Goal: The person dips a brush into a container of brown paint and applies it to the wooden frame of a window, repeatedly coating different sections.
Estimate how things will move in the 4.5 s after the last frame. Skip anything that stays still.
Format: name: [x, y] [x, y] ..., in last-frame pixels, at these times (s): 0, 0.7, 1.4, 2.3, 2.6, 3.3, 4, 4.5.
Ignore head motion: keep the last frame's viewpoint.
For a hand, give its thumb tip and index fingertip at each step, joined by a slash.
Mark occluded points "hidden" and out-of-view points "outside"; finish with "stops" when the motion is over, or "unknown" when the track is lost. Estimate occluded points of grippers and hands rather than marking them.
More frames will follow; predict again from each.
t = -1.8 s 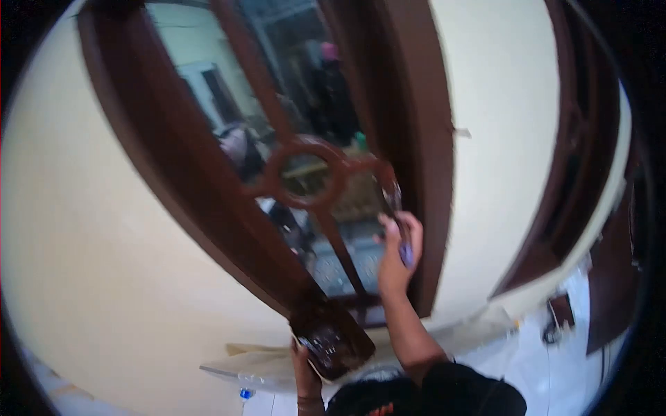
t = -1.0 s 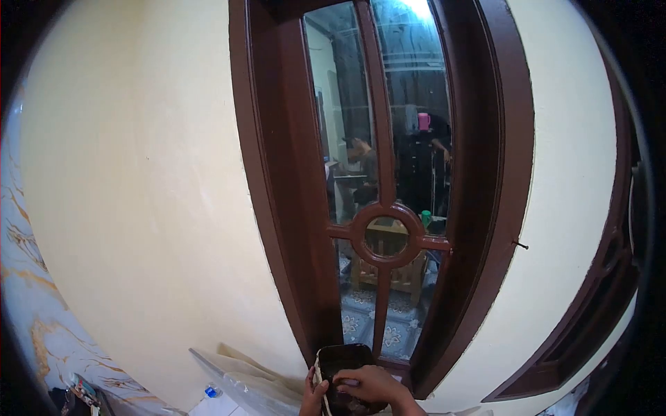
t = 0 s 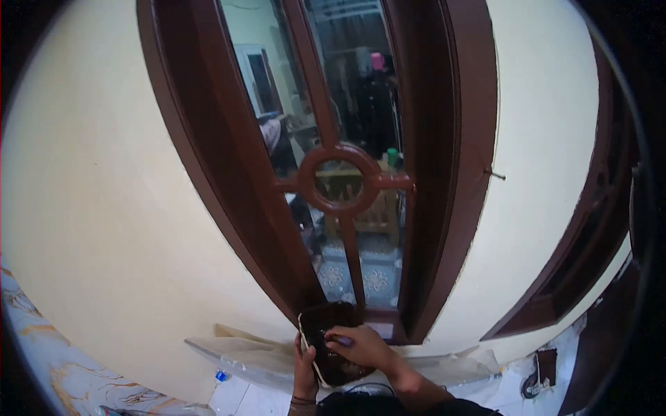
paintbrush with purple handle: [329, 337] [349, 335] [410, 169] [409, 117] [409, 179] [402, 122] [396, 100] [390, 98]
left hand: [313, 346]/[304, 330] [307, 346]/[303, 328] [300, 350]/[303, 331] [299, 350]/[302, 331] [297, 351]/[300, 334] [307, 345]/[307, 326] stops
right hand: [328, 345]/[328, 334] [337, 334]/[333, 321] [397, 191]/[397, 171] [394, 134]/[398, 114] [393, 195]/[397, 179] [392, 145]/[388, 121] [385, 123]/[382, 106] [376, 122]/[375, 107]

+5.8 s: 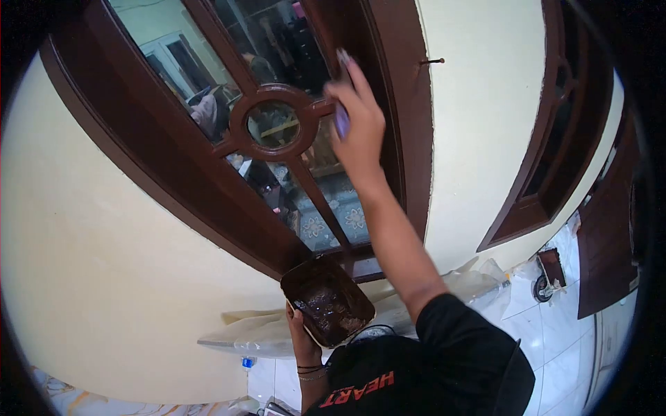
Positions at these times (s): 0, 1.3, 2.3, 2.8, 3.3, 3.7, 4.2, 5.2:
paintbrush with purple handle: [341, 88] [364, 245] [332, 316] [362, 293] [347, 309] [343, 312] [329, 301] [367, 184]
rectangular container of brown paint: [327, 302] [333, 301] [320, 311] [345, 310] [349, 316] [337, 313] [322, 303] [331, 307]
left hand: [297, 311]/[295, 292] [306, 310]/[302, 296] [300, 313]/[293, 298] [321, 312]/[313, 296] [325, 318]/[320, 301] [319, 316]/[309, 301] [302, 312]/[288, 297] [308, 312]/[297, 296]
right hand: [336, 109]/[329, 89] [366, 259]/[359, 253] [329, 323]/[333, 312] [363, 296]/[363, 289] [347, 310]/[346, 300] [346, 313]/[345, 309] [337, 304]/[328, 298] [358, 207]/[363, 199]

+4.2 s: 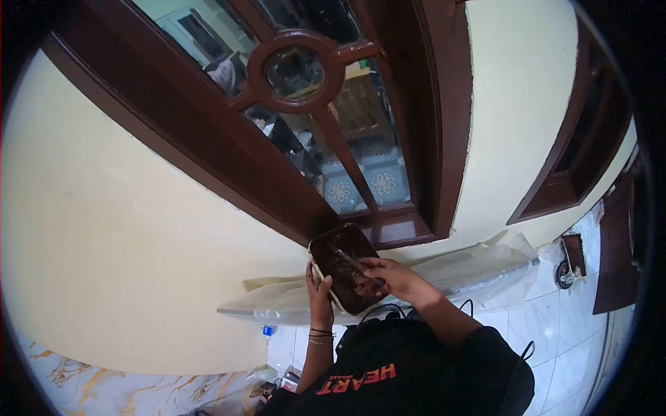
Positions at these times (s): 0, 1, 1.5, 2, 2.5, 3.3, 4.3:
paintbrush with purple handle: [357, 265] [401, 137] [406, 124] [415, 187] [414, 210] [399, 98] [407, 138]
right hand: [365, 269]/[356, 262] [392, 161]/[396, 154] [399, 134]/[402, 129] [409, 194]/[413, 192] [409, 211]/[407, 212] [393, 122]/[404, 105] [404, 156]/[413, 140]

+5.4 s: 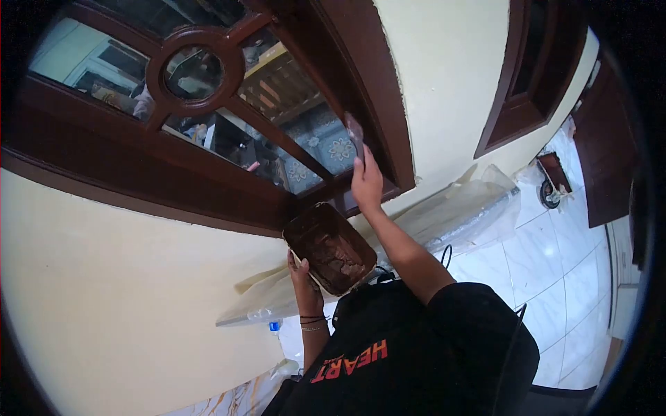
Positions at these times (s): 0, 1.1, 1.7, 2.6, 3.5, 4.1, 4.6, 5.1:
paintbrush with purple handle: [357, 140] [368, 157] [365, 154] [373, 184] [371, 185] [363, 186] [373, 184] [382, 184]
rectangular container of brown paint: [329, 249] [320, 258] [325, 253] hidden [319, 260] stops
left hand: [304, 260]/[294, 244] [297, 271]/[284, 256] [301, 265]/[288, 251] unknown
right hand: [358, 159]/[365, 142] [367, 169]/[374, 156] [365, 165]/[370, 151] [369, 187]/[370, 178] [367, 185]/[366, 181] [358, 189]/[355, 187] [367, 190]/[372, 181] [372, 185]/[371, 177]

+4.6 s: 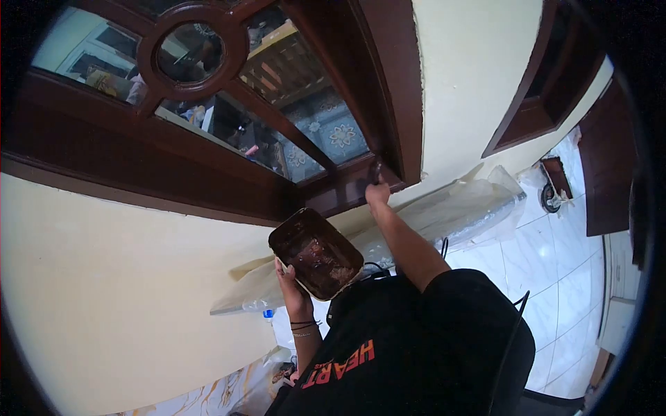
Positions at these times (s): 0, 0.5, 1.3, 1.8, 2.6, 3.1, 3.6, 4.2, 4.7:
paintbrush with purple handle: [377, 176] [387, 177] [376, 167] [379, 181] [304, 35] [367, 133] [387, 176] [321, 224] [326, 253]
left hand: [291, 267]/[281, 249] [292, 267]/[283, 250] [293, 270]/[283, 252] [292, 267]/[287, 251] [294, 270]/[283, 252] [298, 270]/[289, 253] [297, 271]/[287, 254] [296, 269]/[284, 258] [306, 271]/[286, 260]
right hand: [370, 183]/[376, 173] [375, 178]/[376, 169] [369, 173]/[372, 165] [369, 185]/[372, 179] [286, 56]/[289, 32] [366, 154]/[371, 130] [386, 187]/[390, 169] [336, 231]/[327, 220] [331, 260]/[326, 249]

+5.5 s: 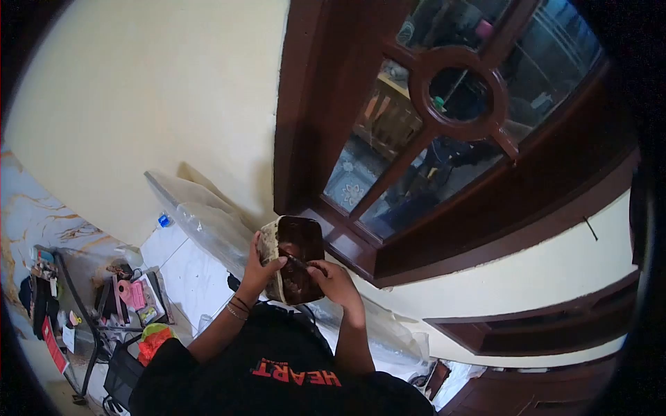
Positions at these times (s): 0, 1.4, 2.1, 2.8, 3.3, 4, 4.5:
paintbrush with purple handle: [303, 265] [331, 149] [341, 102] [345, 104] [319, 203] [264, 222] [252, 222]
rectangular container of brown paint: [293, 260] [219, 207] [211, 203] [235, 202] [233, 202] [249, 216] [247, 216]
left hand: [283, 258]/[262, 233] [194, 201]/[197, 186] [186, 196]/[190, 182] [209, 195]/[213, 178] [205, 196]/[209, 178] [237, 218]/[231, 184] [233, 220]/[229, 187]
right hand: [309, 269]/[310, 262] [328, 160]/[334, 154] [320, 124]/[339, 116] [331, 127]/[351, 116] [315, 220]/[323, 212] [272, 247]/[275, 233] [251, 240]/[257, 223]

